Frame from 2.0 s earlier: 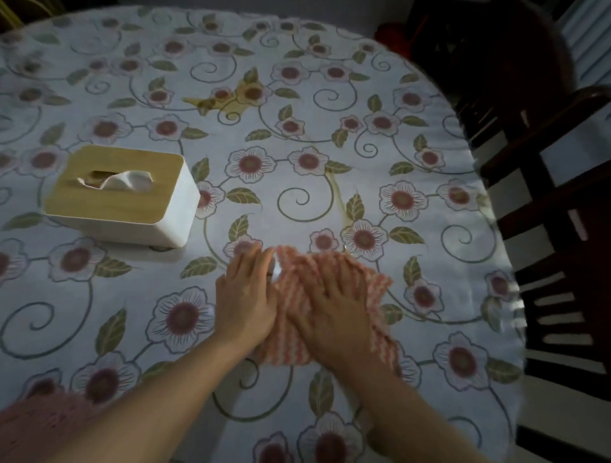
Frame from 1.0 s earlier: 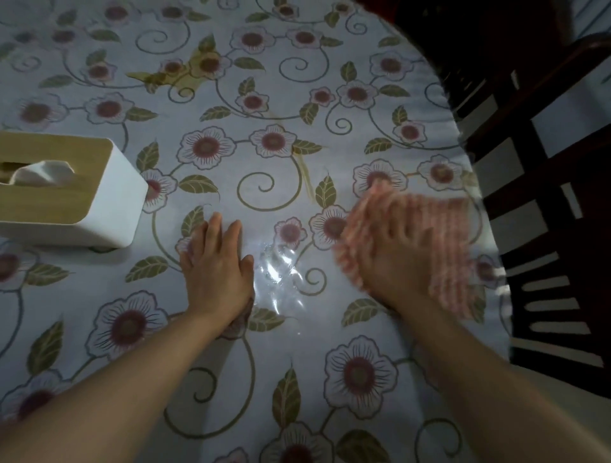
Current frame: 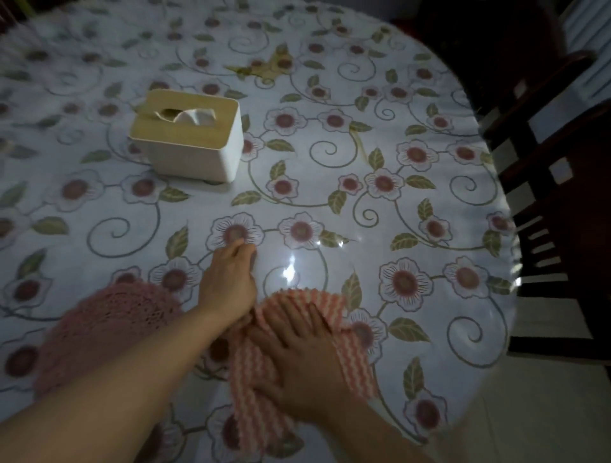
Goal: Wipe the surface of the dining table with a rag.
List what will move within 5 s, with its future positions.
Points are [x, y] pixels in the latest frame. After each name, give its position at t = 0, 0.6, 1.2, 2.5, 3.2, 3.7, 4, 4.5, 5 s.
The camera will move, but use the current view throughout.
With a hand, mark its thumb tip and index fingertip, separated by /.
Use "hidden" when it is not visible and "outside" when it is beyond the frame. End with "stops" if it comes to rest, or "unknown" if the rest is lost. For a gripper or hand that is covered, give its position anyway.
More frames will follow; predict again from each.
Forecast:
orange and white striped rag: [296, 363] [331, 185] [348, 153] [372, 125] [406, 179] [513, 156] outside outside outside
left hand: [246, 270]/[253, 247] [285, 188]/[274, 172] [300, 133]/[291, 127] [298, 131]/[286, 114] [343, 153]/[336, 132] [422, 138]/[405, 110] [540, 107]/[509, 76] outside/[580, 39] outside
right hand: [252, 377]/[251, 324] [310, 183]/[312, 155] [309, 155]/[305, 129] [351, 130]/[350, 106] [374, 171]/[361, 167] [509, 149]/[475, 130] outside/[594, 81] outside outside

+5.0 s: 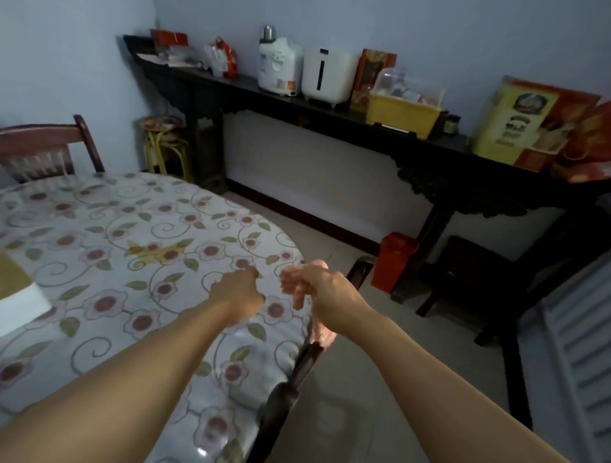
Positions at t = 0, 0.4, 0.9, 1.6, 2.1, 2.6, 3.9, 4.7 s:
orange and white striped rag: [310, 301] [334, 230] [312, 206] [262, 219] [248, 261] [222, 261] [155, 243] [188, 265]
left hand: [260, 292]/[256, 269] [288, 239]/[276, 227] [274, 233]/[252, 226] [250, 254]/[226, 256] [244, 288]/[222, 291] [212, 297]/[192, 304] [167, 281]/[148, 294] [187, 292]/[174, 306]
right hand: [315, 288]/[288, 282] [336, 219]/[319, 220] [309, 202]/[301, 208] [264, 220]/[247, 220] [256, 269]/[232, 270] [225, 270]/[203, 271] [129, 244]/[121, 248] [191, 272]/[179, 283]

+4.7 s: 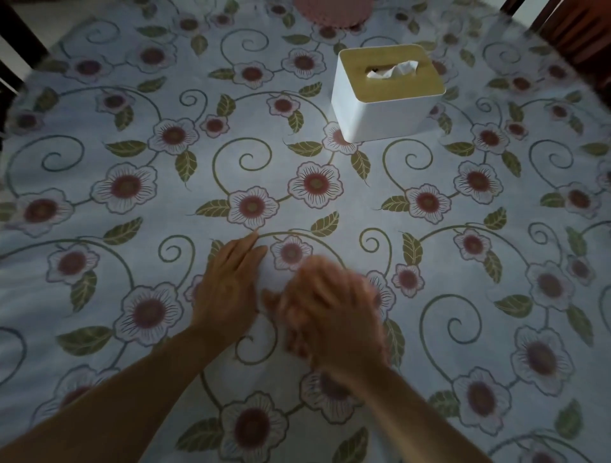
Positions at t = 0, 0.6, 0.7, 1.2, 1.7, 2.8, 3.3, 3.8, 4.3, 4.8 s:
orange and white striped rag: [329, 313] [285, 422] [310, 348] [180, 403] [134, 309] outside outside [440, 338] [442, 195] [506, 170]
left hand: [252, 275]/[255, 252] [178, 344]/[196, 301] [163, 350]/[178, 314] [86, 368]/[109, 325] [32, 318]/[45, 296] outside [370, 416]/[372, 384] [362, 288]/[358, 260] [378, 209]/[359, 194] [425, 197]/[410, 188]
right hand: [307, 309]/[298, 281] [266, 411]/[267, 352] [287, 326]/[307, 283] [161, 391]/[169, 330] [72, 310]/[83, 262] outside outside/[380, 454] [391, 328]/[388, 289] [406, 174]/[418, 149] [505, 158]/[514, 138]

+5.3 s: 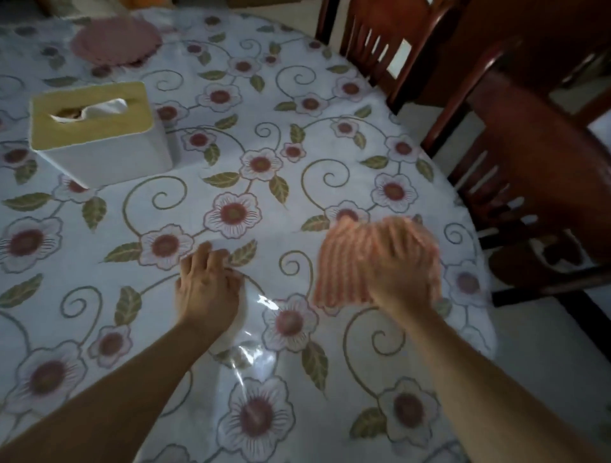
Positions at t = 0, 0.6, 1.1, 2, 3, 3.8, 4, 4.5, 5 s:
orange and white striped rag: [374, 263] [348, 439] [415, 433] [425, 273] [334, 130] [307, 99] [322, 127] [459, 125] [545, 53]
left hand: [232, 274]/[224, 257] [271, 406]/[267, 365] [315, 422]/[303, 383] [353, 284]/[335, 253] [257, 169]/[242, 152] [255, 145]/[241, 125] [269, 136]/[250, 123] [362, 146]/[337, 126] [475, 79]/[441, 63]
right hand: [362, 254]/[384, 226] [332, 448]/[338, 388] outside/[384, 414] [406, 261]/[407, 222] [298, 126]/[308, 108] [315, 99]/[308, 83] [323, 128]/[315, 121] [446, 101]/[445, 94] [547, 46]/[522, 24]

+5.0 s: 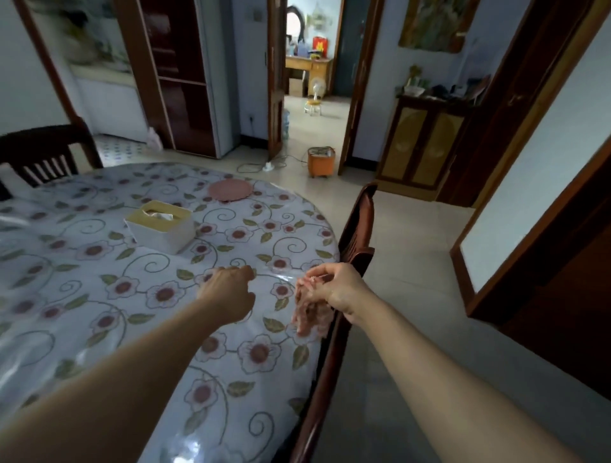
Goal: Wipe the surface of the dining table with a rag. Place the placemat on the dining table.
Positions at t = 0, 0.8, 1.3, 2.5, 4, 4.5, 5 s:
orange and white striped rag: [311, 305] [351, 222] [331, 195] [282, 162] [178, 150] [191, 169] [188, 169]
left hand: [250, 292]/[251, 273] [301, 226]/[293, 216] [283, 205]/[276, 202] [279, 165]/[267, 166] [212, 153]/[203, 159] [214, 159]/[209, 166] [243, 187]/[246, 198]
right hand: [301, 299]/[304, 279] [355, 206]/[354, 196] [338, 180]/[334, 173] [290, 140]/[283, 138] [176, 126]/[176, 130] [191, 148]/[180, 154] [221, 181]/[202, 186]

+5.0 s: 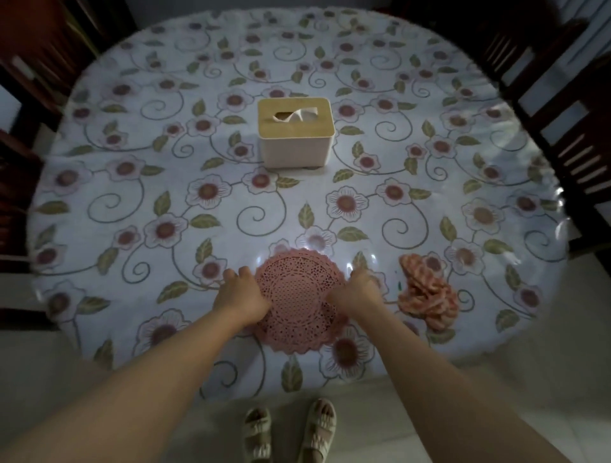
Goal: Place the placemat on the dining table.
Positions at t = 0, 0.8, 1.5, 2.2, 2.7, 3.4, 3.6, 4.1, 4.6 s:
stack of pink lace placemats: [299, 300] [302, 278] [188, 248] outside outside [25, 161] outside outside [59, 77]
pink lace placemat: hidden hidden hidden [123, 194] [175, 188] [198, 212] stops
pink lace placemat: hidden hidden hidden hidden hidden hidden hidden [10, 85] [143, 70]
left hand: [270, 298]/[247, 273] [276, 285]/[234, 264] [136, 278]/[151, 266] outside outside outside outside outside [25, 62]/[32, 61]
right hand: [333, 295]/[362, 271] [331, 267]/[323, 258] [234, 194]/[249, 176] [60, 160]/[78, 139] [165, 162]/[151, 147] [63, 146]/[125, 147] outside/[54, 144] [37, 75]/[49, 68] [169, 66]/[165, 48]

